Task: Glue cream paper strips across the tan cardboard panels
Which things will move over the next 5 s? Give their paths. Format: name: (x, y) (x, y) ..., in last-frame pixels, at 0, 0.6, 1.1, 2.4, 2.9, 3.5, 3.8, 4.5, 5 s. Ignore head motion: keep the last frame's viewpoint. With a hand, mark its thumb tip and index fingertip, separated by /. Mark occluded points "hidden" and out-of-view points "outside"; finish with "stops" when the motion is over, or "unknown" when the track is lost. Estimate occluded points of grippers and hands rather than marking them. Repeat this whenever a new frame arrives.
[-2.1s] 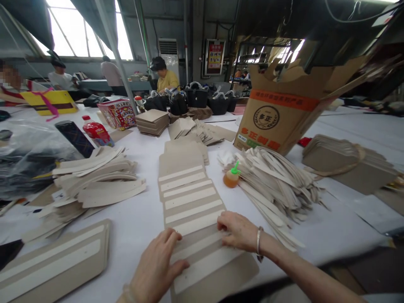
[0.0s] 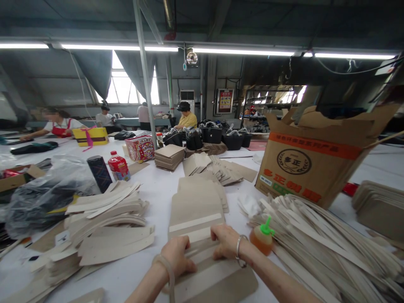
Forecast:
stack of tan cardboard panels with cream strips: (210, 265) (201, 244) (203, 253) outside outside stops
batch of plain tan cardboard panels: (197, 202) (197, 202) (197, 202) (197, 202) (197, 202) (196, 208) (197, 214) (201, 254) (200, 248)
left hand: (193, 267)/(187, 251) (189, 225)/(185, 220) (191, 237)/(186, 231) unknown
right hand: (215, 259)/(213, 241) (205, 230)/(205, 217) (210, 236)/(211, 224) outside (127, 299)/outside (196, 201)/(199, 192) (194, 208)/(196, 195) (207, 266)/(206, 242) (204, 243)/(207, 237)

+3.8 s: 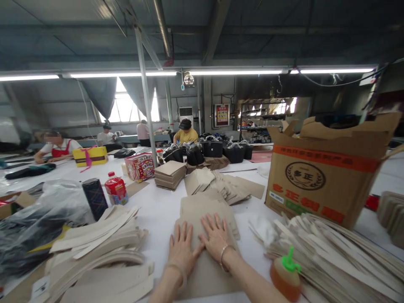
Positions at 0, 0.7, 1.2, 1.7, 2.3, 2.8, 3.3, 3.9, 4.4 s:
batch of plain tan cardboard panels: (203, 244) (212, 302) (211, 293) outside outside outside outside outside outside
left hand: (202, 243)/(190, 226) outside/(203, 300) (206, 299)/(189, 268) outside/(195, 289) outside outside outside outside outside
right hand: (200, 235)/(201, 218) outside/(217, 285) (215, 286)/(218, 277) outside outside outside outside outside unknown

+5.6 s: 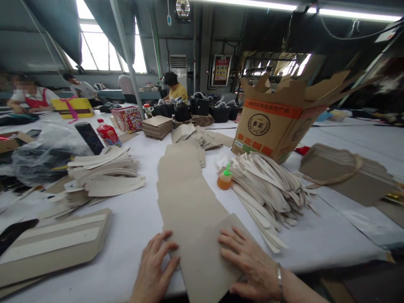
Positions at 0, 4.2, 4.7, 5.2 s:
batch of plain tan cardboard panels: (191, 215) (193, 205) stops
glue bottle with green nozzle: (225, 180) (222, 179) (247, 185) (277, 229)
right hand: (236, 297)/(222, 260) (219, 184)/(222, 174) (244, 184)/(244, 169) (279, 220)/(273, 216)

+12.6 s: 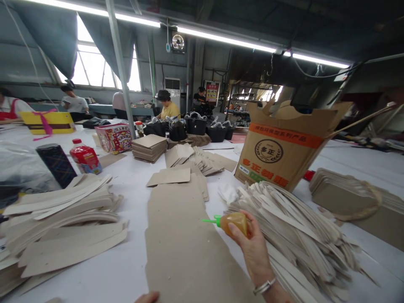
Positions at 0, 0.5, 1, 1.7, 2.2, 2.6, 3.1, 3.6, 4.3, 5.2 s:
glue bottle with green nozzle: (234, 224) (221, 219) (229, 213) (225, 218) (221, 221) (218, 212) (215, 201) (211, 199) (211, 200) (191, 207)
right hand: (233, 224)/(240, 212) (215, 223)/(224, 206) (227, 213)/(235, 202) (220, 221)/(228, 205) (216, 226)/(221, 207) (212, 217)/(220, 203) (209, 203)/(219, 191) (205, 202)/(212, 188) (206, 204)/(212, 190) (188, 208)/(197, 195)

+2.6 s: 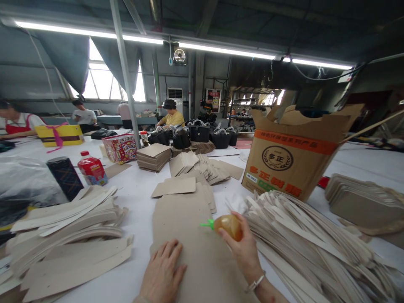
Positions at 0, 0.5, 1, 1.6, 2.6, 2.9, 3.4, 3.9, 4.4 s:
glue bottle with green nozzle: (228, 227) (223, 214) (219, 211) (219, 213) (198, 221) (182, 228) (180, 226) (186, 240) (193, 255)
left hand: (183, 265)/(182, 247) (183, 265)/(183, 247) (183, 266)/(183, 247) (183, 266)/(182, 246) (158, 270)/(159, 245) (154, 271)/(158, 248) (147, 282)/(159, 263) (147, 279)/(158, 258) (145, 302)/(156, 289)
right hand: (221, 233)/(229, 216) (217, 216)/(227, 203) (213, 215)/(219, 200) (213, 217)/(220, 201) (195, 223)/(204, 208) (178, 237)/(182, 215) (176, 234)/(179, 215) unknown

